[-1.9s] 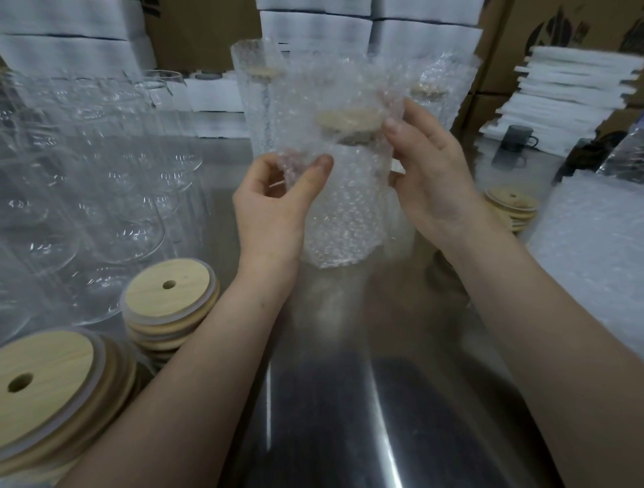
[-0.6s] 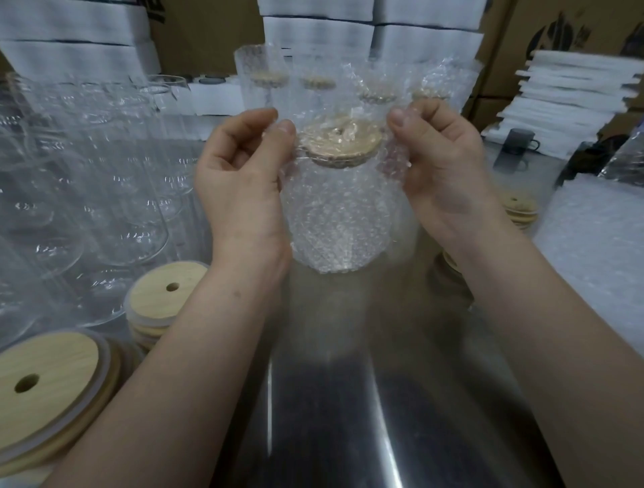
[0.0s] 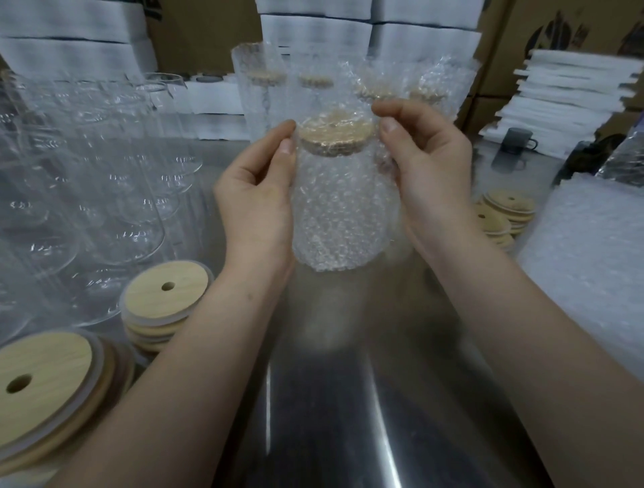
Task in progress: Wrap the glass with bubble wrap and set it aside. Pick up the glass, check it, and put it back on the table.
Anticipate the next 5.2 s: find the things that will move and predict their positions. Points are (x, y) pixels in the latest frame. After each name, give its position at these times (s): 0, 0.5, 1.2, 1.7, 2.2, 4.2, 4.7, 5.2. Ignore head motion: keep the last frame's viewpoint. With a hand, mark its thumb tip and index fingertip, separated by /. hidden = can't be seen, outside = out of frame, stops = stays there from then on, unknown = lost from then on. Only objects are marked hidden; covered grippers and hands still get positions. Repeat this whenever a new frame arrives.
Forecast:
bubble-wrapped glass with wooden lid: (340, 191) (342, 188) (309, 148) (312, 130) (309, 133) (314, 116) stops
clear drinking glass: (58, 249) (58, 249) (58, 249) (58, 249) (58, 249) hidden (356, 199) (347, 212)
left hand: (290, 150)/(293, 131) (312, 189)/(299, 145) (290, 225)/(284, 185) (288, 227)/(300, 202) (285, 225)/(296, 203) unknown
right hand: (385, 128)/(375, 112) (295, 145)/(360, 115) (280, 97)/(332, 90) (287, 90)/(344, 74) (293, 123)/(330, 81) unknown

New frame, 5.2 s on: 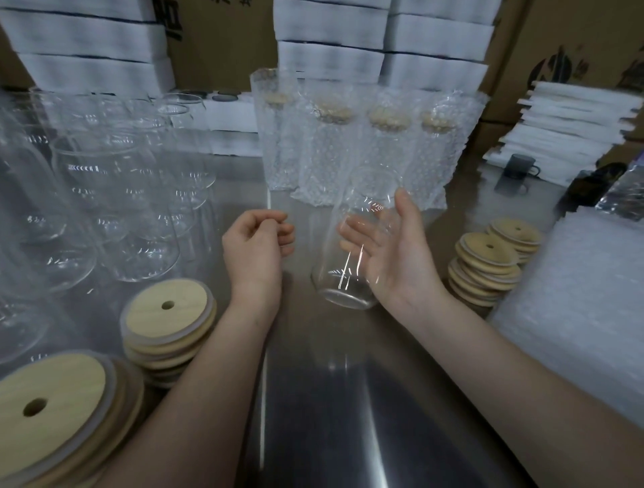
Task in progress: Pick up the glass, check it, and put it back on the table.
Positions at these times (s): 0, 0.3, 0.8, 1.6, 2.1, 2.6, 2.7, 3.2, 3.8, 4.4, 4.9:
clear drinking glass: (358, 237) (373, 225) (347, 222) (353, 218) (338, 228) (348, 229) (347, 228) (350, 234) (350, 239) (338, 245) (354, 233)
left hand: (270, 231)/(284, 218) (341, 208)/(346, 206) (375, 225)/(321, 187) (330, 199)/(327, 172) (364, 200)/(313, 175) (322, 188)/(344, 191) (311, 189)/(332, 185) (343, 190)/(326, 169) (337, 179)/(347, 189) (293, 201)/(307, 177) (346, 194)/(326, 174)
right hand: (393, 190)/(362, 201) (407, 182)/(374, 191) (373, 183)/(373, 173) (388, 182)/(365, 178) (366, 189)/(358, 181) (384, 191)/(349, 201) (381, 189)/(346, 200) (379, 183)/(341, 193) (384, 189)/(349, 208) (381, 191)/(325, 203) (385, 178)/(351, 195)

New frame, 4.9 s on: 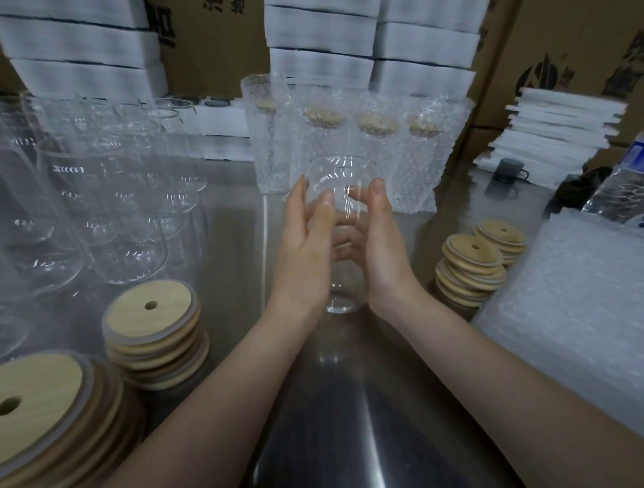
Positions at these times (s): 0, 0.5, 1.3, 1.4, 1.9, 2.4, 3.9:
clear drinking glass: (340, 233) (333, 234) (341, 231) (336, 232) (327, 213) (325, 222) (320, 223)
left hand: (329, 193)/(312, 174) (322, 188)/(312, 180) (314, 179)/(340, 196) (324, 185)/(341, 195) (384, 243)/(337, 167) (362, 246)/(336, 172) (350, 251)/(331, 176)
right hand: (368, 178)/(337, 195) (371, 176)/(332, 195) (402, 163)/(348, 170) (391, 157)/(348, 168) (360, 189)/(362, 174) (366, 186)/(380, 192) (382, 175)/(382, 195)

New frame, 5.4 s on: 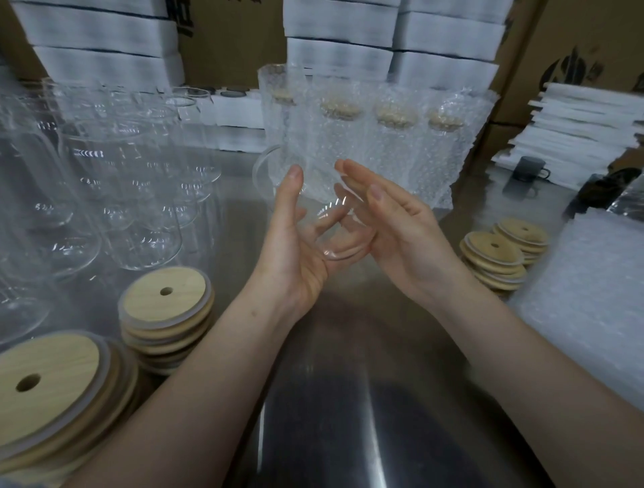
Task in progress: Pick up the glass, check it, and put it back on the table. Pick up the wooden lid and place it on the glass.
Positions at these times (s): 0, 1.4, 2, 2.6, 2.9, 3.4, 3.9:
clear drinking glass: (314, 204) (326, 211) (312, 203) (301, 200) (296, 199) stops
round wooden lid with hole: (493, 249) (493, 249) (493, 249) (495, 247) (496, 247) (386, 225) (391, 228)
left hand: (302, 171)/(336, 194) (298, 181)/(372, 199) (280, 165)/(306, 194) (332, 188)/(253, 162) (333, 202)/(254, 160) (325, 211)/(247, 158) (395, 252)/(383, 187)
right hand: (367, 195)/(343, 171) (363, 189)/(373, 186) (384, 197)/(369, 204) (442, 249)/(452, 228) (462, 250)/(462, 235) (380, 191)/(375, 195) (390, 201)/(359, 203)

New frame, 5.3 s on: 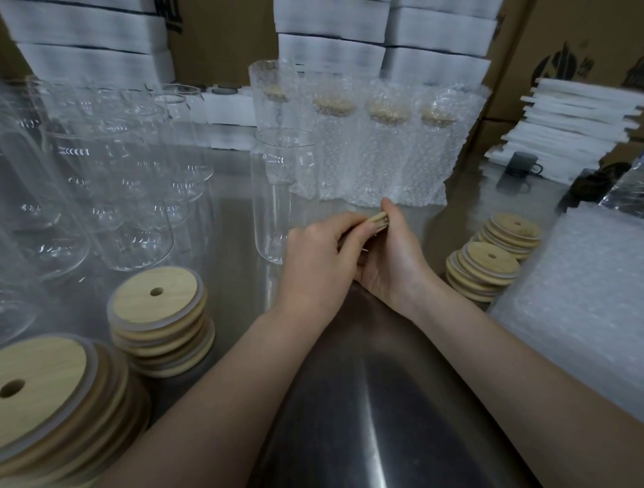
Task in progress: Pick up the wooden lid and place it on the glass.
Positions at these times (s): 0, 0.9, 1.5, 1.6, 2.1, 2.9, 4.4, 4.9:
clear drinking glass: (286, 197) (286, 197) (286, 197) (286, 197) (286, 197) (286, 197) (334, 203) (332, 204)
round wooden lid with hole: (372, 223) (350, 225) (352, 213) (348, 214) (336, 217) (362, 203) (392, 169) (387, 171)
left hand: (370, 222)/(376, 218) (355, 186)/(346, 201) (342, 210)/(333, 174) (337, 201)/(335, 178) (362, 212)/(329, 189) (312, 189)/(315, 162) (327, 246)/(302, 172) (327, 246)/(303, 170)
right hand: (379, 200)/(339, 229) (368, 190)/(312, 217) (375, 192)/(320, 222) (371, 192)/(316, 229) (362, 195)/(314, 232) (391, 183)/(339, 213) (392, 172)/(394, 142) (389, 174)/(387, 140)

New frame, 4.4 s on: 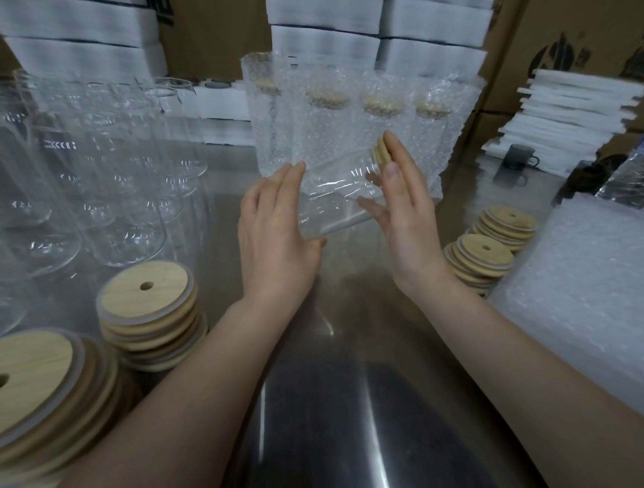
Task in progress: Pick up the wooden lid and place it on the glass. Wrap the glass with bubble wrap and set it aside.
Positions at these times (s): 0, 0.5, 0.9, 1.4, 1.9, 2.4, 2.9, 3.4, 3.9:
clear drinking glass: (324, 195) (322, 196) (319, 198) (314, 196) (274, 192) (257, 193) stops
round wooden lid with hole: (383, 161) (379, 163) (375, 164) (366, 160) (277, 127) (255, 127) stops
bubble wrap bag: hidden hidden hidden hidden (596, 275) (557, 292) (554, 291) (549, 279) (501, 220)
left hand: (321, 240)/(294, 165) (320, 239)/(295, 163) (316, 239)/(290, 161) (326, 236)/(285, 167) (307, 210)/(240, 182) (292, 207)/(222, 182) (293, 203)/(209, 149) (338, 216)/(359, 197) (413, 263)/(404, 229)
right hand: (384, 164)/(386, 134) (380, 165)/(378, 131) (375, 168)/(371, 136) (372, 168)/(386, 126) (455, 166)/(450, 150) (536, 217)/(553, 195) (546, 223)/(557, 193) (553, 211)/(566, 178) (531, 152)/(519, 105)

